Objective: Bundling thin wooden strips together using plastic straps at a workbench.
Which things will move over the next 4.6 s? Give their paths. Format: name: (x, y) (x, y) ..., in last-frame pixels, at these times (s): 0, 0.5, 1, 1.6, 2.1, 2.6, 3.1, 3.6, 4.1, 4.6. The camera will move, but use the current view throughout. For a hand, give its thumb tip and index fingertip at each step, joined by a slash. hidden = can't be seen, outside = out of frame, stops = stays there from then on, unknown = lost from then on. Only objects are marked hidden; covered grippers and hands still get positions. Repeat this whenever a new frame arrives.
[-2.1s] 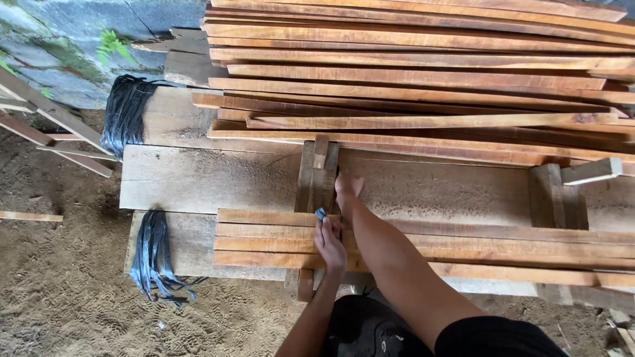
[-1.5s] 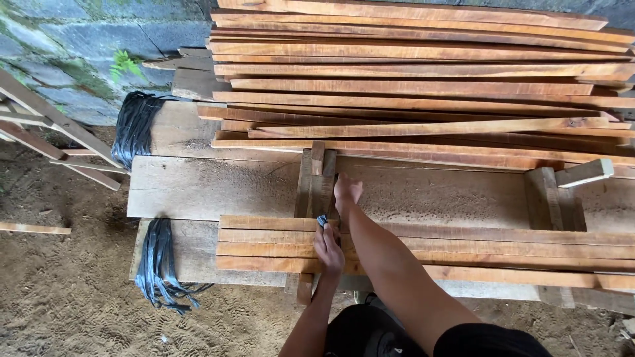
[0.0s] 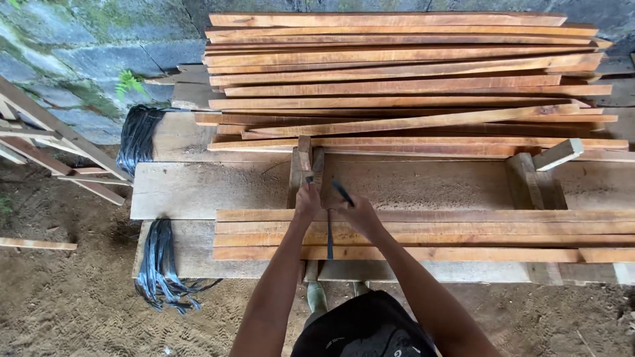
left hand: (312, 181)/(314, 190) (324, 185)/(324, 187) (328, 193)/(328, 198) (329, 193)/(332, 195) (333, 199)/(330, 196) (329, 197)/(327, 198) (326, 197)/(325, 196) (326, 205)/(317, 200) stops
right hand: (334, 211)/(340, 210) (336, 218)/(335, 212) (336, 217)/(332, 207) (352, 199)/(352, 209) (321, 175)/(311, 166) (332, 199)/(331, 193) (330, 204)/(329, 192) (331, 202)/(327, 194) (331, 203)/(328, 198) (331, 202)/(331, 206)

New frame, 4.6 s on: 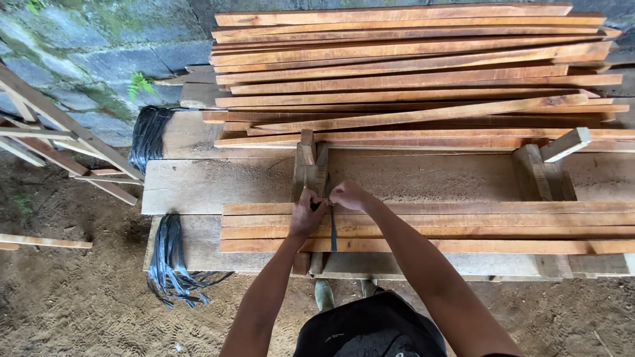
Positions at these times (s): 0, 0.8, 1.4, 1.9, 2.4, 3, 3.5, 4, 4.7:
left hand: (326, 203)/(314, 203) (328, 204)/(325, 204) (325, 211)/(321, 210) (326, 204)/(323, 209) (325, 205)/(321, 217) (323, 210)/(320, 218) (293, 208)/(289, 202) (288, 211)/(282, 198) (286, 226)/(273, 205)
right hand: (331, 202)/(332, 205) (328, 200)/(330, 205) (341, 195)/(337, 189) (335, 193)/(338, 187) (329, 189)/(334, 187) (327, 185)/(330, 182) (360, 209)/(365, 197) (356, 205)/(363, 194) (357, 222)/(369, 198)

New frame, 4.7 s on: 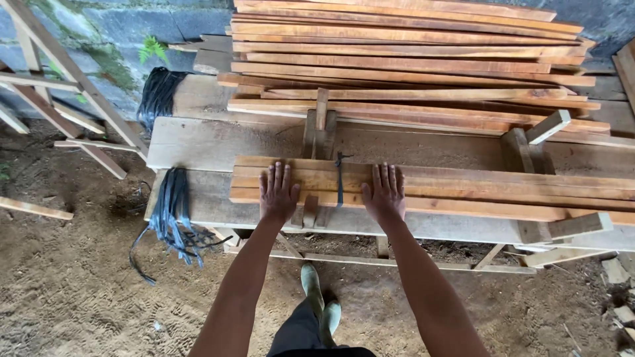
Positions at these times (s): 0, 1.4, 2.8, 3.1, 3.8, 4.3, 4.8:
dark blue plastic strap: hidden hidden (205, 228) (273, 200) (347, 211) (405, 201) (405, 176)
left hand: (297, 184)/(287, 165) (261, 205)/(268, 200) (208, 191)/(212, 187) (270, 212)/(278, 210) (346, 208)/(349, 217) (346, 179)/(353, 177) (410, 178)/(413, 175)
right hand: (364, 185)/(377, 166) (290, 186)/(305, 186) (298, 187)/(307, 190) (285, 177)/(295, 186) (361, 223)/(352, 229) (463, 228)/(456, 235) (500, 194)/(510, 183)

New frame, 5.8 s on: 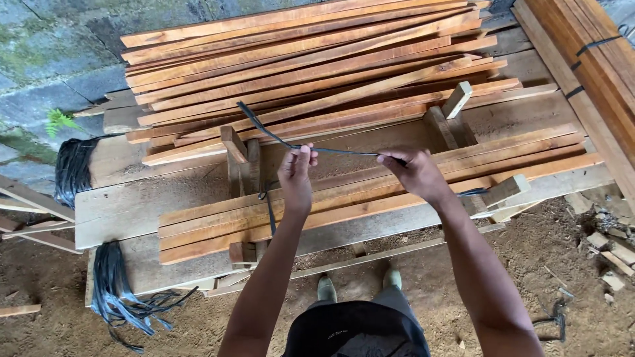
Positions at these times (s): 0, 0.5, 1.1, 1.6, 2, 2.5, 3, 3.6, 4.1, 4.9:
bundle of thin wooden strips: (370, 190) (370, 190) (370, 190) (370, 190) (384, 191) (384, 189) (391, 186) stops
dark blue plastic strap: (355, 153) (409, 125) (440, 126) (477, 136) (472, 142) (467, 144) (472, 145) (471, 143) (469, 141) (456, 139)
left hand: (305, 148)/(311, 148) (333, 125)/(334, 133) (380, 127)/(379, 135) (443, 138)/(436, 149) (447, 200)/(433, 164) (433, 203)/(428, 164) (431, 207)/(433, 180) (431, 209)/(424, 205) (438, 197)/(431, 198) (433, 202)/(436, 202)
right hand: (383, 161)/(376, 160) (447, 130)/(442, 130) (478, 139)/(467, 122) (456, 137)/(457, 149) (426, 138)/(426, 142) (425, 146)/(426, 151) (431, 144)/(424, 145) (427, 151)/(427, 153) (425, 153)/(441, 157) (423, 135)/(429, 145)

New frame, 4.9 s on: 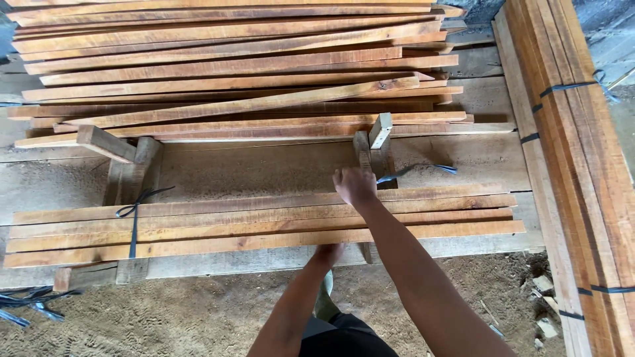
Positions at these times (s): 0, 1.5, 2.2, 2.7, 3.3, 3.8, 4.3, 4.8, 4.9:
dark blue plastic strap: (379, 180) (350, 224) (350, 230) (352, 233) (346, 229) (353, 220) (353, 212) (353, 218) (354, 217)
left hand: (346, 243)/(350, 243) (342, 274)/(343, 260) (349, 278)/(355, 266) (350, 225)/(349, 215) (354, 190)/(351, 188) (351, 190)/(350, 188) (358, 191)/(355, 186) (358, 197)/(353, 189) (356, 188)/(353, 188)
right hand: (337, 173)/(347, 184) (351, 269)/(357, 245) (356, 261)/(354, 253) (374, 198)/(363, 203) (366, 189)/(363, 186) (365, 186)/(364, 178) (360, 187)/(357, 181) (369, 176)/(364, 173) (372, 180)/(369, 177)

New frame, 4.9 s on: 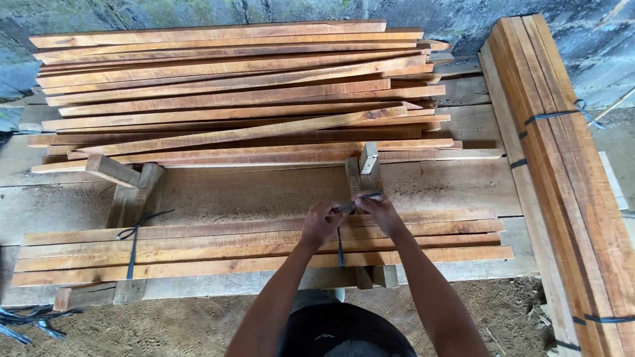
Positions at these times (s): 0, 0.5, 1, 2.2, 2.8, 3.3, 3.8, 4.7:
dark blue plastic strap: (339, 236) (338, 235) (340, 230) (337, 229) (343, 228) (342, 228) (343, 225) (340, 222)
left hand: (341, 208)/(338, 208) (342, 210)/(339, 217) (335, 203)/(333, 217) (337, 195)/(327, 212) (337, 207)/(335, 208) (336, 205)/(332, 211) (338, 204)/(337, 211) (333, 220)/(341, 227)
right hand: (358, 199)/(355, 197) (347, 208)/(344, 202) (347, 206)/(345, 199) (342, 199)/(343, 194) (340, 198)/(344, 191) (348, 194)/(352, 200) (347, 192)/(354, 196) (344, 182)/(341, 189)

